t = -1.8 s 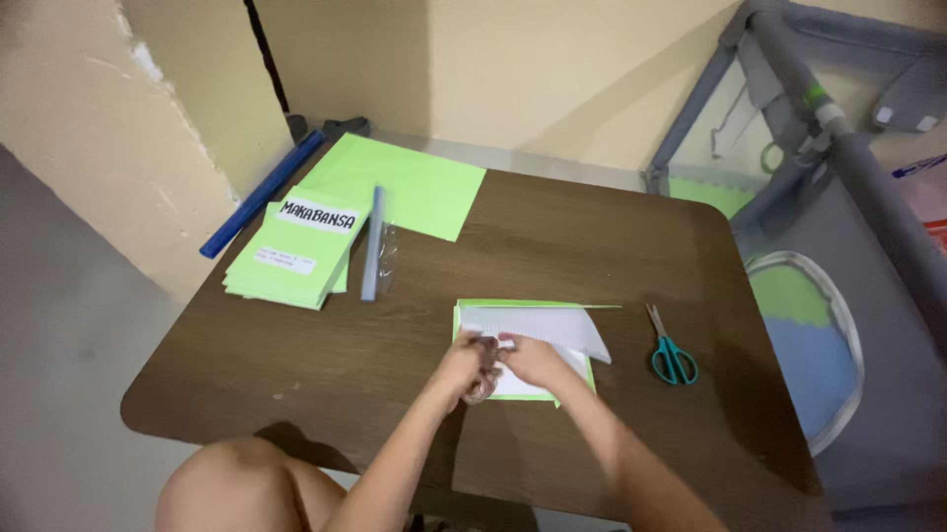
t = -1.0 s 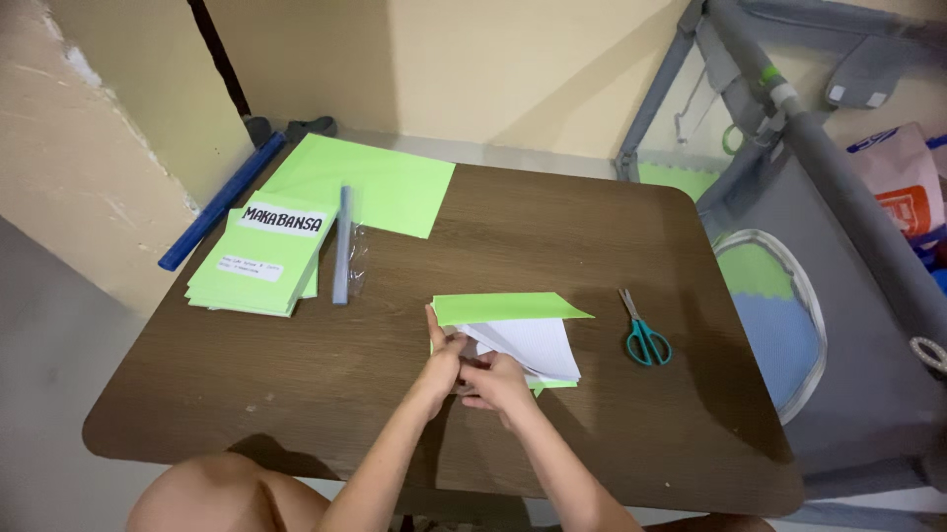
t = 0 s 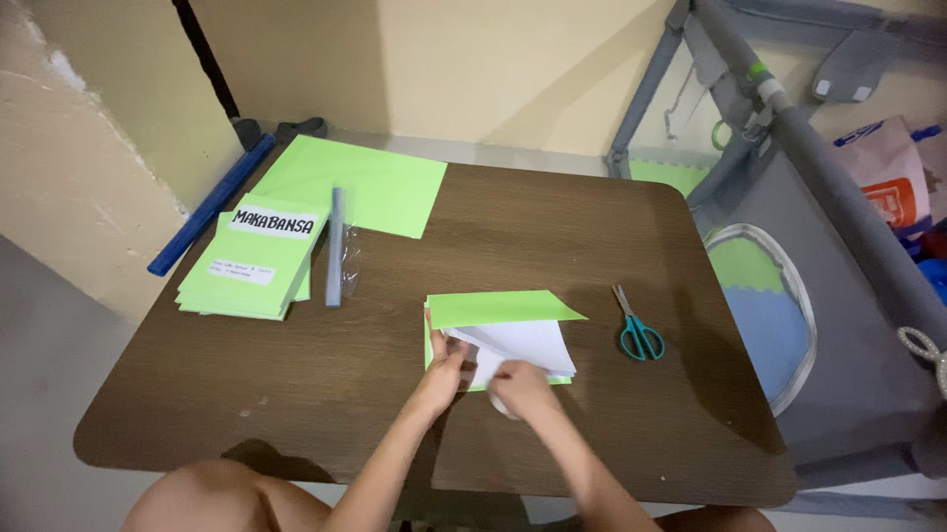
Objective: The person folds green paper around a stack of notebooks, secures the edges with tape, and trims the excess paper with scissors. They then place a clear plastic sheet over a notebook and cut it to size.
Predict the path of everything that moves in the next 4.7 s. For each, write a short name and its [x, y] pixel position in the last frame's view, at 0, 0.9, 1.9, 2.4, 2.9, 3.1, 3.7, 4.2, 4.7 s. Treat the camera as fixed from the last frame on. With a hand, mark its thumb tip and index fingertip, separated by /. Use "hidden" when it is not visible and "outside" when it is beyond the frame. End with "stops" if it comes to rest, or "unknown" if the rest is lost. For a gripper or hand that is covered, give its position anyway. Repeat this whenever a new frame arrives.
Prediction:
roll of clear tape: [503, 400] [614, 334] [600, 328] stops
left hand: [464, 334]/[424, 302] [462, 339]/[424, 307] [460, 335]/[420, 306] [466, 331]/[431, 303] [410, 341]/[411, 331] [418, 365]/[419, 359] [422, 385]/[421, 381] [434, 376]/[428, 379] [430, 382]/[428, 370]
right hand: [492, 385]/[492, 378] [612, 352]/[607, 339] [609, 337]/[613, 306] [475, 388]/[470, 355] [483, 377]/[457, 312] [482, 379]/[451, 305] [478, 376]/[449, 304] [477, 378]/[448, 305] [467, 351]/[443, 300]

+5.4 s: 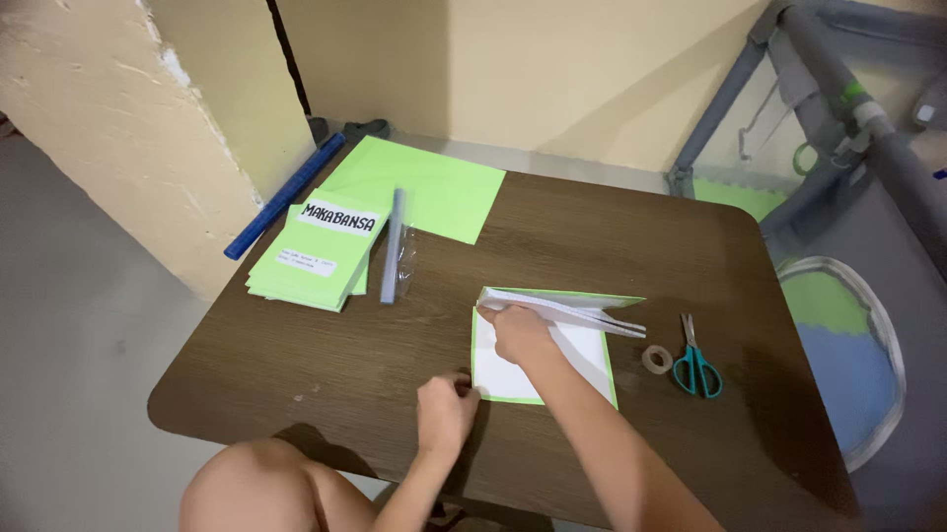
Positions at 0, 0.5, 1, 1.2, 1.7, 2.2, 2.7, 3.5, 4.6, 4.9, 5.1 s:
left hand: [476, 392]/[469, 382] [473, 395]/[472, 381] [481, 400]/[475, 389] [480, 407]/[475, 390] [470, 390]/[477, 366] [468, 406]/[471, 401] [469, 412]/[469, 409] [482, 408]/[476, 376] [468, 401]/[475, 319] stops
right hand: [514, 336]/[480, 308] [511, 337]/[474, 307] [503, 336]/[473, 314] [502, 334]/[479, 315] [503, 332]/[480, 315] [506, 335]/[478, 314] [479, 336]/[479, 315] [482, 343]/[479, 313] [494, 340]/[484, 314] [489, 360]/[493, 326] [487, 360]/[493, 328]

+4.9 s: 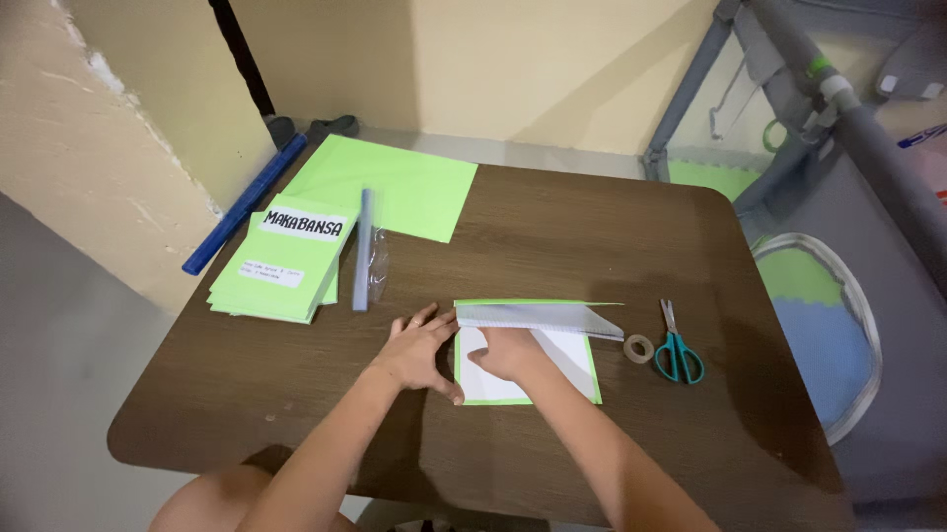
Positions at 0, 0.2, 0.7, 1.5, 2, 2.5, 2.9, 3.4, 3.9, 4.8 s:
roll of clear tape: [638, 349] [638, 349] [638, 349] [638, 349] [638, 349] [638, 349] [642, 352] [632, 350] [628, 354] [541, 387]
left hand: [454, 412]/[455, 320] [453, 410]/[455, 321] [450, 412]/[451, 320] [455, 411]/[440, 316] [465, 422]/[469, 369] [476, 423]/[472, 363] [514, 411]/[504, 359] [525, 405]/[516, 360] [534, 406]/[527, 365] [555, 361]/[526, 387]
right hand: [471, 359]/[474, 323] [469, 360]/[474, 326] [468, 393]/[470, 375] [485, 389]/[484, 377] [485, 395]/[477, 377] [614, 353]/[649, 330] [610, 355]/[668, 348] [619, 360]/[648, 346] [615, 349]/[611, 347] [574, 312]/[572, 307]

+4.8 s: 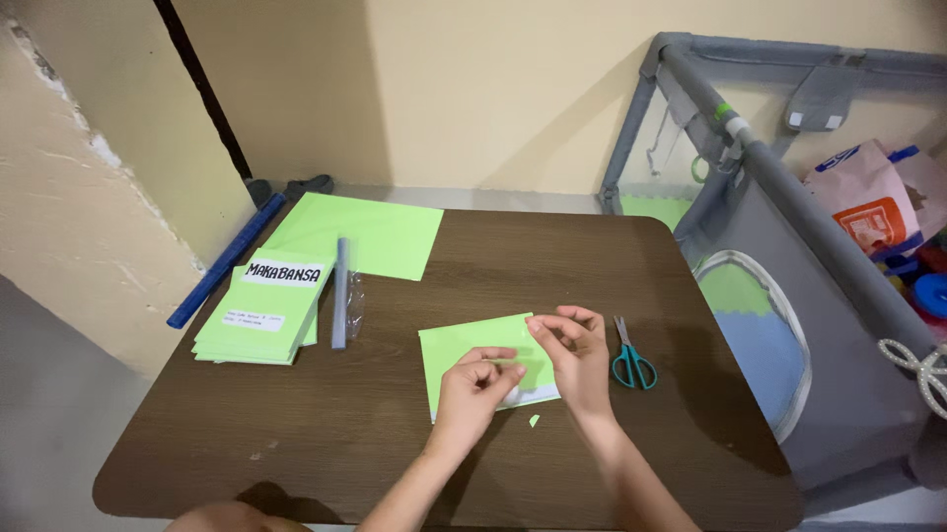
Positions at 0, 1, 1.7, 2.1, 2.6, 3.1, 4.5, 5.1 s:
roll of clear tape: [507, 392] [501, 412] [476, 405] [464, 397] [460, 405] [461, 406] [436, 410] [405, 371]
teal-handled scissors: [629, 356] [629, 356] [623, 356] [577, 364] [529, 381] [531, 384] [622, 361] [622, 361]
left hand: [521, 371]/[497, 398] [522, 402]/[525, 350] [496, 392]/[498, 344] [476, 372]/[484, 337] [477, 382]/[488, 345] [477, 385]/[485, 339] [453, 387]/[455, 317] [418, 374]/[416, 353]
right hand: [534, 326]/[533, 322] [528, 334]/[533, 325] [626, 379]/[649, 384] [579, 372]/[579, 373] [536, 396]/[556, 406] [542, 401]/[556, 401] [473, 337]/[476, 336] [470, 319]/[473, 299]

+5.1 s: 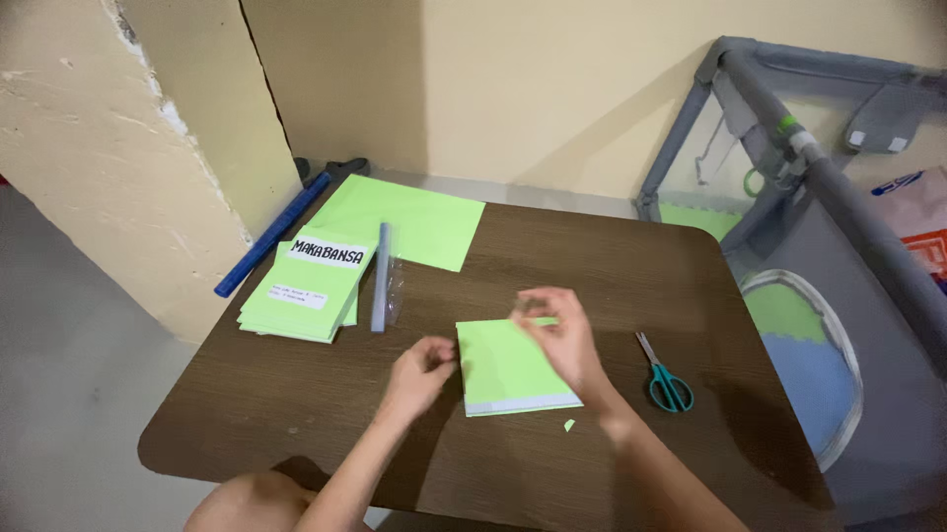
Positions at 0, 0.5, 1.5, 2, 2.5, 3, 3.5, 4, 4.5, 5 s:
left hand: [451, 367]/[450, 346] [442, 398]/[437, 389] [471, 417]/[473, 382] [466, 418]/[468, 390] [473, 401]/[469, 392] [469, 380]/[456, 367] [462, 412]/[460, 403] [464, 413]/[472, 361] [463, 414]/[464, 367] [464, 416]/[464, 389]
right hand: [512, 318]/[515, 297] [498, 425]/[470, 332] [504, 399]/[481, 316] [508, 412]/[477, 332] [496, 407]/[477, 322] [504, 384]/[485, 307] [506, 369]/[492, 294] [497, 360]/[499, 292] [500, 374]/[484, 391] [479, 383]/[473, 385]

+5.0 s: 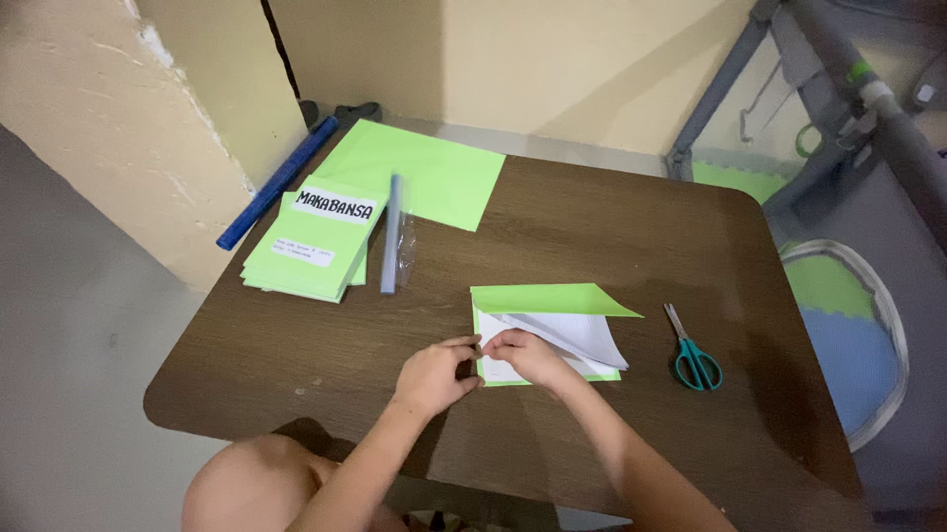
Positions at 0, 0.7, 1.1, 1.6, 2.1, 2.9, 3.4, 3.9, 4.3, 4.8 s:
roll of clear tape: hidden hidden hidden hidden hidden hidden hidden hidden [509, 334] [535, 343]
left hand: [476, 387]/[476, 360] [479, 387]/[480, 346] [481, 389]/[481, 329] [480, 391]/[479, 329] [481, 390]/[481, 326] [482, 393]/[482, 326] [481, 396]/[485, 323] [453, 315]/[433, 283] [514, 296]/[491, 236] [547, 355]/[538, 245]
right hand: [492, 352]/[486, 354] [486, 356]/[486, 355] [486, 355]/[489, 355] [485, 357]/[490, 356] [484, 367]/[487, 358] [483, 377]/[502, 348] [483, 362]/[501, 354] [495, 394]/[487, 359] [542, 312]/[529, 314] [554, 316]/[547, 318]

